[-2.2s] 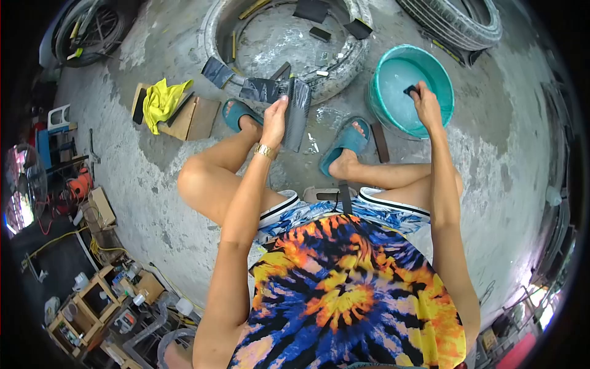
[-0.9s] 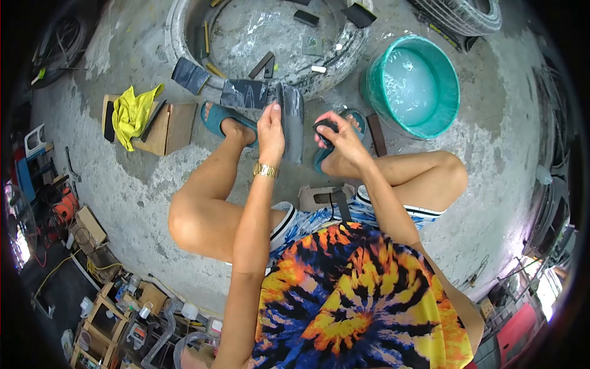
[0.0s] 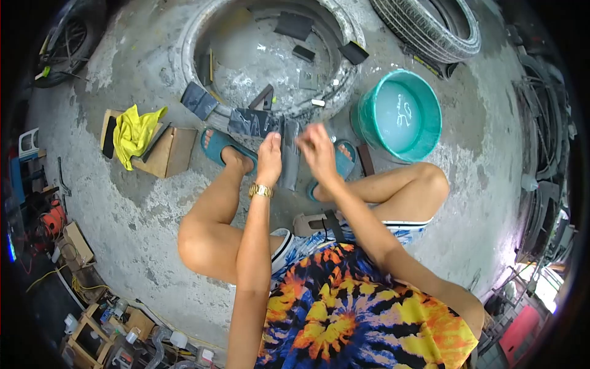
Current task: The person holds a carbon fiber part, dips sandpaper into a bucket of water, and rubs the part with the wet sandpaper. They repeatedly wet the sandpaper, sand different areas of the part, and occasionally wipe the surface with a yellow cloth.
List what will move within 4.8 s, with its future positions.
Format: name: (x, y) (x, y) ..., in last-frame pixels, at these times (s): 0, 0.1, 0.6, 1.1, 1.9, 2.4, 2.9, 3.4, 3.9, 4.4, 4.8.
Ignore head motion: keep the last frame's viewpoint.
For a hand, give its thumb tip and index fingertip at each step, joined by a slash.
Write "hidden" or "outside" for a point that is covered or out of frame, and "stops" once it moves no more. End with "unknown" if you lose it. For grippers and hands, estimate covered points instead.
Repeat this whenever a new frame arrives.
small sandpaper-wrapped yellow block: (305, 141) (304, 125) (305, 123) (301, 141) (296, 144) (295, 133) (298, 137) (297, 125) (299, 145) (302, 153) (307, 150)
left hand: (276, 133)/(279, 137) (277, 134)/(281, 138) (276, 136)/(281, 138) (275, 136)/(279, 139) (280, 136)/(284, 137) (281, 139)/(283, 134) (286, 144)/(290, 142) (289, 146)/(291, 143) (288, 145)/(291, 142) (286, 143)/(287, 142) (283, 143)/(288, 147)
right hand: (298, 133)/(305, 132) (297, 124)/(305, 122) (297, 122)/(306, 122) (294, 139)/(302, 138) (291, 142)/(296, 138) (293, 133)/(297, 127) (296, 137)/(302, 133) (293, 123)/(301, 122) (297, 145)/(303, 141) (297, 149)/(304, 147) (300, 144)/(309, 144)

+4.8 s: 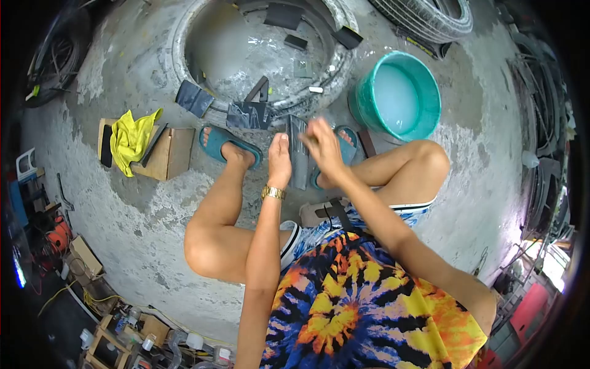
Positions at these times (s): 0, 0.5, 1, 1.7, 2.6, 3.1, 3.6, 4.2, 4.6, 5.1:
carbon fiber part: (297, 152) (298, 152) (299, 152) (300, 150) (220, 149) (182, 170) (192, 165) (197, 159) (194, 161) (196, 156)
small sandpaper-wrapped yellow block: (309, 138) (315, 154) (309, 125) (304, 149) (313, 101) (223, 95) (169, 65) (174, 70) stops
dark sandpaper sheet: (194, 98) (194, 98) (194, 98) (194, 98) (194, 98) (194, 98) (194, 98) (194, 98) (223, 105) (205, 95)
streaked dark sandpaper sheet: (249, 114) (249, 114) (249, 114) (249, 114) (249, 114) (249, 114) (249, 114) (249, 114) (249, 114) (193, 111)
left hand: (283, 133)/(289, 137) (285, 132)/(290, 135) (286, 134)/(289, 137) (288, 133)/(290, 137) (194, 151)/(197, 140) (161, 180)/(166, 167) (170, 177)/(175, 164) (176, 170)/(180, 159) (172, 170)/(177, 156) (175, 164)/(180, 154)
right hand: (301, 133)/(311, 132) (304, 151)/(315, 150) (303, 130)/(314, 130) (297, 132)/(305, 130) (309, 107)/(307, 97) (219, 101)/(217, 90) (166, 63)/(164, 58) (176, 80)/(178, 66) (221, 106)/(225, 101) (203, 96)/(207, 90)

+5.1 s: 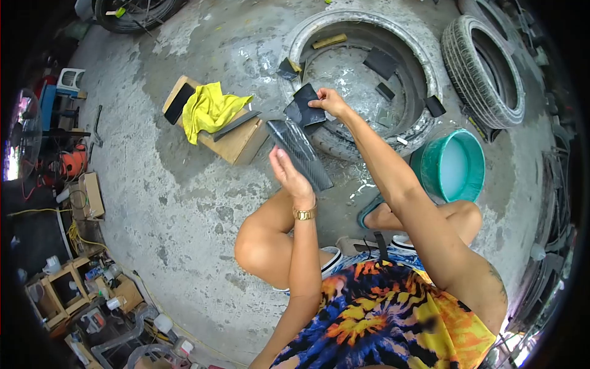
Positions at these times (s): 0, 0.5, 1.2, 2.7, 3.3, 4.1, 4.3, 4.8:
carbon fiber part: (301, 154) (343, 159) (365, 163) (350, 175) (355, 178) (353, 178) (354, 171) (358, 163)
dark sandpaper sheet: (309, 104) (451, 161) (441, 157) (391, 175) (369, 155) (369, 164) (382, 147) (375, 198)
left hand: (278, 152)/(282, 144) (326, 145)/(336, 140) (358, 144)/(356, 138) (347, 153)/(349, 153) (349, 158)/(348, 154) (347, 160)/(346, 156) (347, 154)/(343, 149) (345, 147)/(352, 140)
right hand: (307, 105)/(313, 101) (449, 158)/(447, 155) (441, 160)/(438, 160) (394, 170)/(381, 166) (363, 158)/(373, 158) (361, 164)/(370, 164) (383, 154)/(381, 145) (375, 206)/(368, 183)

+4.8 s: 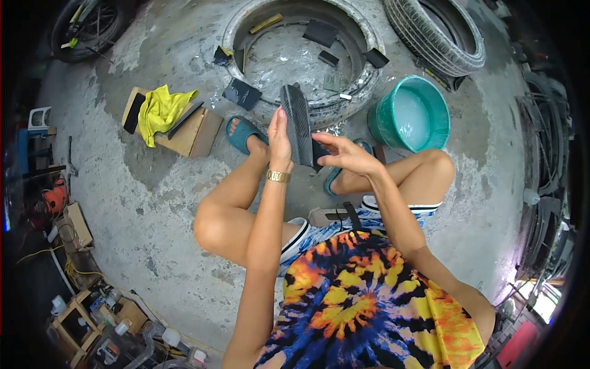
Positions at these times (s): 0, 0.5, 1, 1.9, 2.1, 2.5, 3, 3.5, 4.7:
carbon fiber part: (298, 125) (319, 136) (302, 132) (303, 133) (300, 132) (300, 134) (301, 135) stops
dark sandpaper sheet: (319, 153) (337, 145) hidden hidden hidden hidden hidden hidden hidden
left hand: (279, 111)/(288, 104) (309, 115)/(320, 112) (286, 114)/(290, 115) (294, 115)/(293, 112) stops
right hand: (320, 161)/(308, 140) (334, 149)/(333, 135) (391, 130)/(389, 128) (322, 139)/(311, 118) (322, 147)/(309, 126) (316, 132)/(308, 115) (314, 127)/(305, 107) (308, 129)/(302, 113) (312, 146)/(306, 132)

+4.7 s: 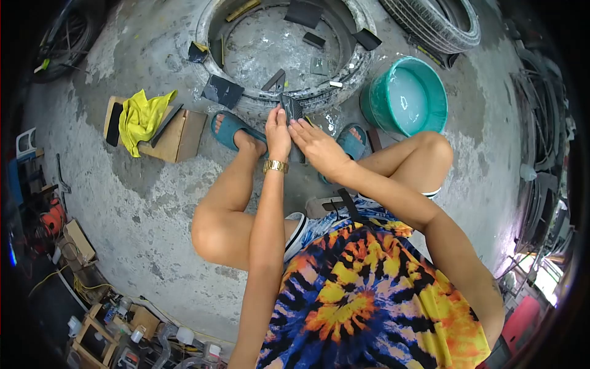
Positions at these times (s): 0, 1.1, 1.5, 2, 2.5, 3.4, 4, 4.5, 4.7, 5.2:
carbon fiber part: (292, 125) (289, 124) (288, 124) (289, 126) (292, 125) (291, 123) (288, 123) (292, 117) (291, 115) (296, 108)
dark sandpaper sheet: hidden hidden hidden (323, 145) (312, 133) (334, 116) (301, 120) (314, 138) (313, 134) (355, 132)
left hand: (280, 109)/(280, 105) (277, 106)/(278, 104) (275, 102)/(279, 102) (274, 107)/(279, 105) (277, 110)/(279, 107) (277, 106)/(278, 99) (274, 108)/(272, 99) (280, 105)/(274, 100) (279, 105)/(275, 99) (281, 93)/(277, 83)
right hand: (303, 142)/(295, 128) (312, 151)/(295, 133) (311, 161)/(294, 141) (324, 141)/(319, 133) (296, 137)/(309, 130) (335, 114)/(333, 109) (314, 129)/(301, 113) (308, 163)/(303, 141) (309, 162)/(304, 141) (362, 140)/(356, 122)

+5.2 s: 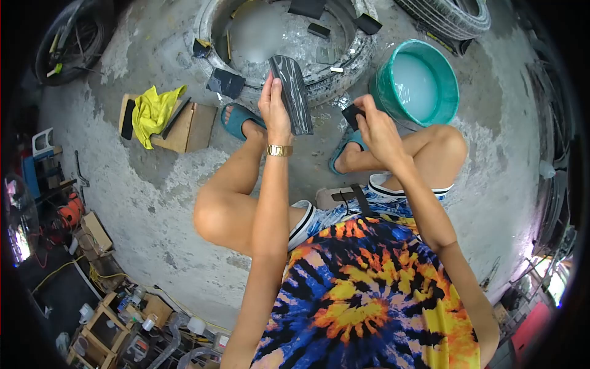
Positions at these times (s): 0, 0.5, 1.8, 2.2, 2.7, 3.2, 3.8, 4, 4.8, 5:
carbon fiber part: (292, 94) (272, 93) (256, 86) (247, 87) (249, 89) (256, 91) (259, 88) (258, 88) (267, 86) (272, 88)
dark sandpaper sheet: (353, 115) (337, 130) (298, 123) (325, 147) (296, 130) (303, 140) (302, 130) (300, 129) (298, 122) (291, 103)
left hand: (275, 79)/(273, 71) (243, 82)/(272, 71) (229, 82)/(259, 76) (209, 80)/(247, 67) (218, 79)/(246, 73) (218, 79)/(251, 71) (230, 77)/(269, 77) (230, 79)/(268, 76) (247, 84)/(267, 74) (253, 85)/(272, 79)
right hand: (361, 123)/(354, 105) (338, 120)/(339, 113) (290, 127)/(299, 120) (309, 140)/(316, 131) (283, 125)/(290, 118) (288, 133)/(295, 128) (291, 133)/(298, 123) (290, 131)/(297, 121) (282, 108)/(291, 101) (279, 96)/(289, 89)

